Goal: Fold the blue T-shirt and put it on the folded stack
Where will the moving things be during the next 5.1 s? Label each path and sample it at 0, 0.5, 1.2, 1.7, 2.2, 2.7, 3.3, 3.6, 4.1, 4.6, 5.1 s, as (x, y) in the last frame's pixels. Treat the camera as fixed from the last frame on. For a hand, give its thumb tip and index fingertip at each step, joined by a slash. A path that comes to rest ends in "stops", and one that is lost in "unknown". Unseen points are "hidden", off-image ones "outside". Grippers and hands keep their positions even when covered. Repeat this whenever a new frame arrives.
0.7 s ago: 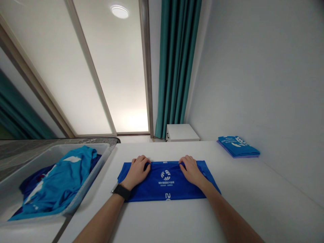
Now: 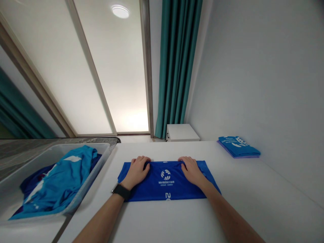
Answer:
left hand: (148, 164)/(150, 163) (148, 163)/(151, 165) (148, 166)/(151, 165) (148, 166)/(151, 165) (148, 166)/(151, 165) (148, 166)/(151, 166) (167, 182)/(167, 167) (164, 181)/(163, 166) (147, 184)/(148, 168) stops
right hand: (183, 164)/(178, 162) (183, 161)/(181, 159) (192, 164)/(191, 163) (201, 166)/(195, 164) (202, 169)/(199, 168) (202, 167)/(198, 165) (175, 174)/(175, 162) (172, 178)/(173, 164) unknown

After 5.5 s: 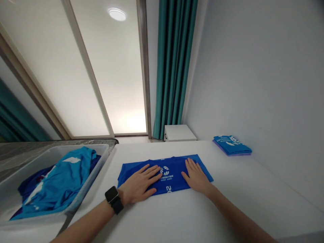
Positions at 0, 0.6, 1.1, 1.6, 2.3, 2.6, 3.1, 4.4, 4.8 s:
left hand: (156, 190)/(165, 175) (164, 201)/(170, 183) (160, 198)/(169, 183) (172, 203)/(173, 182) (177, 206)/(178, 185) (180, 206)/(179, 185) (158, 157)/(160, 150) stops
right hand: (182, 171)/(186, 161) (180, 166)/(179, 157) (173, 164)/(178, 156) (166, 158)/(166, 150) (162, 166)/(162, 155) (161, 167)/(160, 156) unknown

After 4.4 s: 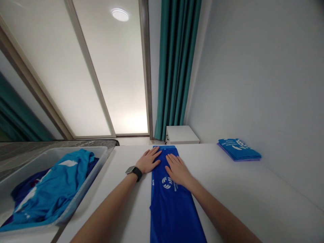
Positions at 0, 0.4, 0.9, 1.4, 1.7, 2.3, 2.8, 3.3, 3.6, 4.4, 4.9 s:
left hand: (161, 160)/(163, 151) (159, 159)/(161, 151) (160, 160)/(161, 151) (150, 150)/(153, 150) (151, 152)/(153, 153) (163, 148)/(162, 148) (162, 149)/(161, 150) (162, 149)/(161, 150) (161, 148)/(160, 150) (167, 160)/(167, 152) (167, 160)/(167, 152)
right hand: (166, 165)/(166, 155) (163, 153)/(165, 146) (167, 151)/(171, 145) (170, 161)/(172, 152) (171, 169)/(172, 159) (172, 168)/(172, 159) (173, 168)/(171, 159) (172, 169)/(171, 159) (171, 171)/(170, 160) (174, 169)/(172, 160) (171, 155)/(171, 149)

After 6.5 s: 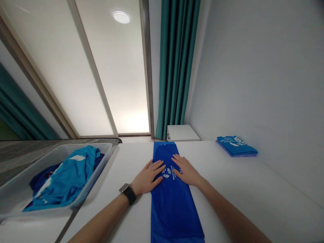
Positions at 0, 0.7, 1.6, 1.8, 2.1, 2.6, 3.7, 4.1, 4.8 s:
royal blue T-shirt with white logo: (171, 180) (172, 182) (170, 183) (170, 184) (171, 184) (171, 185) (171, 186) (171, 188) (170, 190)
left hand: (163, 178)/(167, 166) (167, 196)/(173, 178) unknown
right hand: (174, 170)/(171, 159) (174, 199)/(170, 178) (173, 231)/(169, 197) (173, 231)/(169, 197) (174, 228)/(170, 198) (179, 235)/(176, 238) outside (180, 236)/(176, 236) (176, 212)/(172, 214)

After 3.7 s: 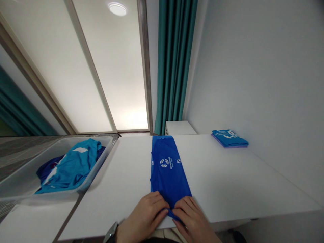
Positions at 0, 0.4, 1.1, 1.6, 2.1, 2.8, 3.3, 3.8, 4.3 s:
royal blue T-shirt with white logo: (168, 171) (168, 172) (167, 174) (167, 169) (167, 168) (166, 168) (166, 163) stops
left hand: (167, 210)/(171, 212) (168, 224)/(170, 205) (159, 191)/(160, 195) (155, 165)/(151, 171) (147, 162)/(148, 165) (154, 165)/(153, 168) (152, 162)/(150, 161) (152, 178)/(154, 176) (153, 176)/(155, 174)
right hand: (175, 219)/(172, 217) (175, 210)/(171, 210) (171, 191)/(168, 192) (166, 167)/(165, 168) (166, 167)/(164, 168) (166, 166)/(164, 167) (164, 160)/(163, 161) (163, 159)/(162, 161) (163, 159)/(162, 159)

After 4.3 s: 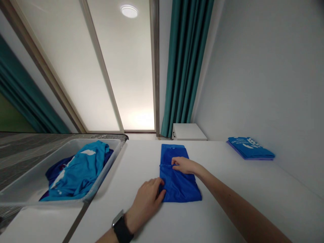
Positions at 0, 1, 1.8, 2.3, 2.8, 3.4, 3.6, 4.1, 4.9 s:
left hand: (164, 189)/(166, 185) (175, 190)/(176, 172) (175, 191)/(176, 172) (175, 190)/(175, 172) (175, 189)/(176, 172) (175, 189)/(176, 173) (175, 189)/(176, 173) (175, 190)/(175, 172) (173, 189)/(172, 173)
right hand: (174, 168)/(172, 167) (192, 160)/(189, 162) (190, 163)/(189, 164) (197, 177)/(195, 175) (198, 184)/(193, 177) (194, 170)/(193, 173) (190, 172)/(192, 173) (191, 170)/(192, 171) (175, 181)/(177, 166)

